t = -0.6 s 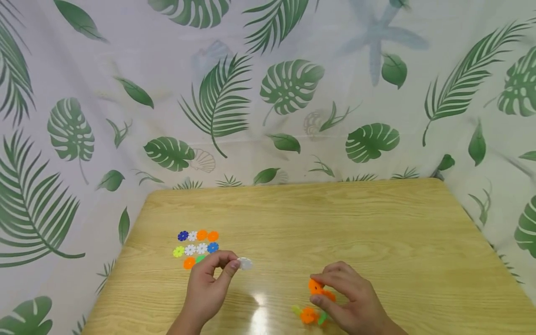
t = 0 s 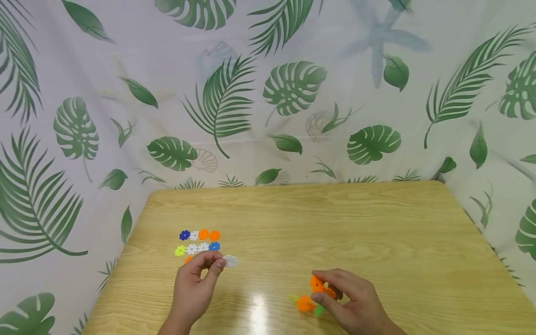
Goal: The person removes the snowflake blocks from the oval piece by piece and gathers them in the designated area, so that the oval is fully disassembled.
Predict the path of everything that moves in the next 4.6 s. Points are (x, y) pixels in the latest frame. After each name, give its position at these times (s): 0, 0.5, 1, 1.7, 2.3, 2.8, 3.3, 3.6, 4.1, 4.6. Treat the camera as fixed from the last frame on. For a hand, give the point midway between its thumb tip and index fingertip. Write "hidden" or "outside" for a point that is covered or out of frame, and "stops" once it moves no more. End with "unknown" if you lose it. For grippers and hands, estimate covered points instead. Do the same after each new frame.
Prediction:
white snowflake block: (230, 262) (218, 260) (206, 258) (188, 256) (179, 258) (178, 260) stops
left hand: (237, 253) (226, 252) (214, 250) (197, 248) (190, 250) (187, 253) (188, 253) (189, 253) (194, 254) (210, 252)

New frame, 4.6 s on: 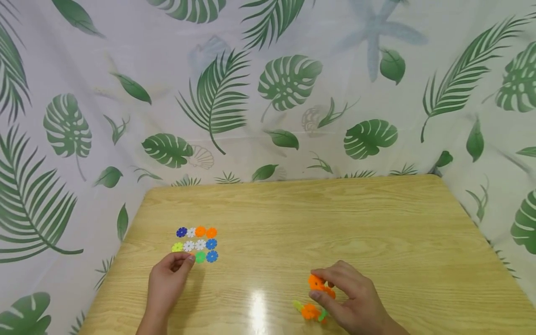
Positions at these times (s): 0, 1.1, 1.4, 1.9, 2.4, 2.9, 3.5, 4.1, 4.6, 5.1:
chain of interlocked snowflake blocks: (317, 300) (310, 287) (308, 284) (303, 286) (301, 288) (298, 280) (300, 283) (299, 284) (311, 284) (315, 280)
orange snowflake block: (316, 281) (310, 278) (305, 280) (296, 283) (293, 285) (286, 284) (285, 286) (283, 285) (245, 258) (242, 264)
orange snowflake block: (328, 292) hidden hidden hidden hidden (296, 291) (295, 295) (293, 296) (303, 291) (308, 286)
left hand: (207, 249) (246, 254) (258, 258) (283, 269) (298, 278) (291, 273) (290, 276) (288, 276) (260, 254) (248, 256)
right hand: (316, 274) (312, 271) (307, 272) (298, 275) (296, 277) (298, 281) (296, 288) (294, 287) (303, 283) (309, 281)

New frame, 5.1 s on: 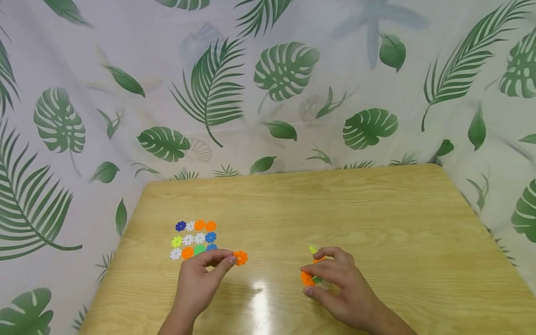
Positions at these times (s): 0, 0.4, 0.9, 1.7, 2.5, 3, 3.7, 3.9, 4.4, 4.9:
chain of interlocked snowflake blocks: (313, 273) (313, 274) (311, 276) (311, 279) (312, 281) stops
orange snowflake block: (240, 258) (232, 260) (219, 258) (213, 260) stops
left hand: (247, 249) (239, 250) (229, 250) (223, 251) (221, 253) (221, 253) (220, 253) (219, 253) (228, 251) (250, 259)

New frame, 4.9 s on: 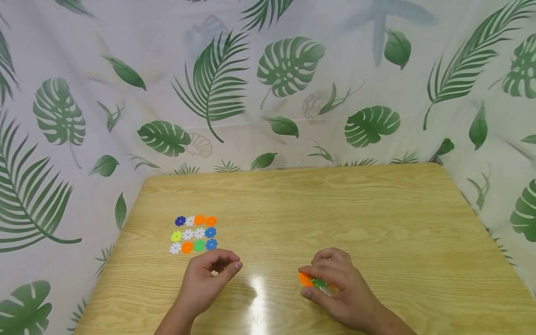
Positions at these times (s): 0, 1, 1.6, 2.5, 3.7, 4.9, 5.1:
chain of interlocked snowflake blocks: (314, 281) (311, 284) (307, 290) (303, 283) (320, 283) stops
orange snowflake block: (306, 279) (299, 282) (295, 288) (286, 278) (256, 260) (221, 254) (216, 254)
green snowflake block: (318, 283) (313, 285) (307, 290) (297, 283) (314, 276) stops
left hand: (251, 255) (290, 268) (298, 277) (289, 269) (260, 254) (227, 250) (223, 249)
right hand: (306, 274) (300, 277) (296, 282) (298, 275) (313, 271) stops

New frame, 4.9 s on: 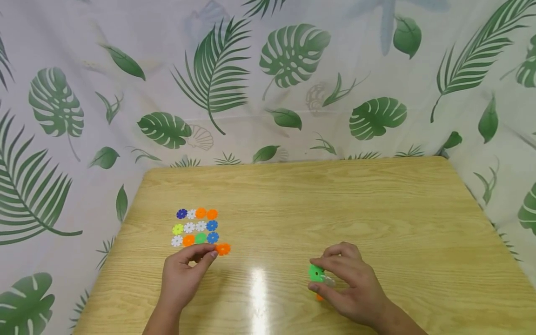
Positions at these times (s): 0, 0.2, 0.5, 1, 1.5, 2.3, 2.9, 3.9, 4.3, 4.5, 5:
orange snowflake block: (223, 248) (218, 248) (212, 249) (202, 249) stops
left hand: (229, 244) (225, 243) (219, 243) (210, 243) (207, 245) (207, 244) (207, 245) (227, 242) (259, 253) (267, 256) (288, 261)

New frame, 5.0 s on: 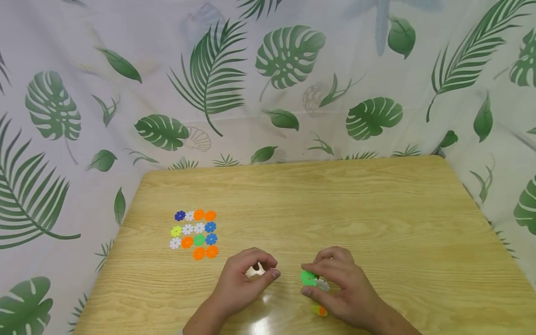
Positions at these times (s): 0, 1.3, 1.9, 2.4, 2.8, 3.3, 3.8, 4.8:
chain of interlocked snowflake blocks: (319, 289) (309, 299) (321, 298) (326, 292) (324, 296) stops
green snowflake block: (308, 277) (293, 274) (280, 266) (258, 256) (249, 256) (233, 252) (220, 248) (199, 250)
left hand: (286, 262) (294, 267) (284, 259) (263, 252) (254, 250) (240, 247) (228, 244) (210, 242)
right hand: (308, 272) (300, 268) (308, 263) (314, 258) (312, 262) stops

